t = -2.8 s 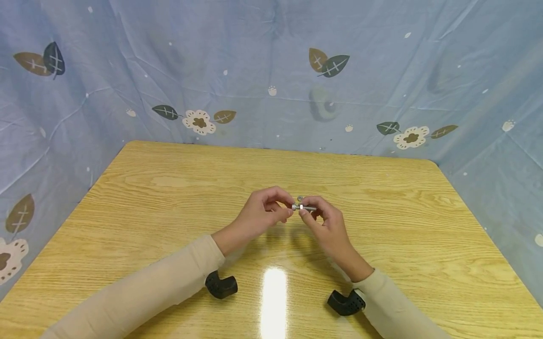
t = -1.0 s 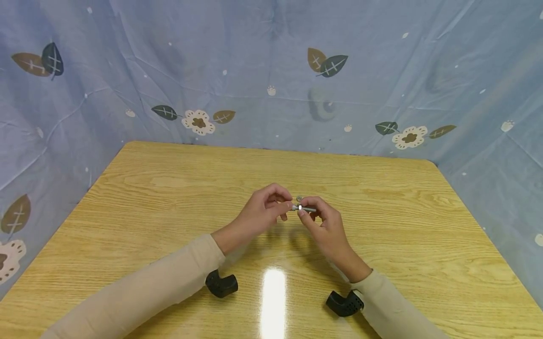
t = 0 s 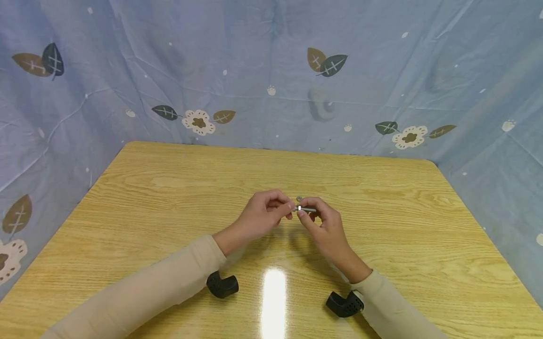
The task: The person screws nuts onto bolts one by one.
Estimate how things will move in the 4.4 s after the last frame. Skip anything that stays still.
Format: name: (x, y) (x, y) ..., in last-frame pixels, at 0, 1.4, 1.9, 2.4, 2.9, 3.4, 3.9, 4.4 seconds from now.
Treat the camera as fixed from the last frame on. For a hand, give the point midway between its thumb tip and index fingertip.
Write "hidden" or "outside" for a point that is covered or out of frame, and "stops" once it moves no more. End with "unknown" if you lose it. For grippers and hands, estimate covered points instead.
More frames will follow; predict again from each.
right hand: (299, 209) (303, 207) (310, 209) stops

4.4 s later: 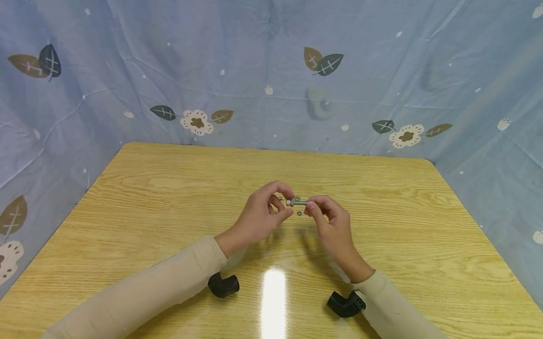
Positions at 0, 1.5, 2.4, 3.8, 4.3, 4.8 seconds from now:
large silver socket-head bolt: (297, 202) (294, 202) (287, 223) (285, 227) stops
large silver hex nut: (291, 202) (287, 201) (281, 222) (280, 227) stops
left hand: (295, 206) (289, 205) (281, 226) (272, 217) stops
right hand: (309, 205) (308, 206) (298, 225) (301, 212) stops

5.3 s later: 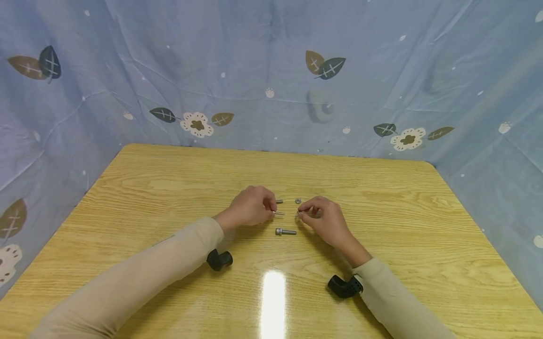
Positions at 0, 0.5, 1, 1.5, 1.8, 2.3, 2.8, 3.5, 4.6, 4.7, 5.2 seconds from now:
thin silver bolt: (278, 213) (287, 212) (291, 209) (293, 206) (293, 204) (293, 201) (294, 202) (292, 202) (294, 203) stops
left hand: (275, 216) (284, 215) (289, 212) (292, 207) (293, 205) (296, 200) (293, 201) (292, 201) (293, 200) (293, 200) (294, 204)
right hand: (299, 214) (296, 213) (298, 209) (301, 206) (301, 206) (302, 205) (302, 205) (302, 204) (305, 204) stops

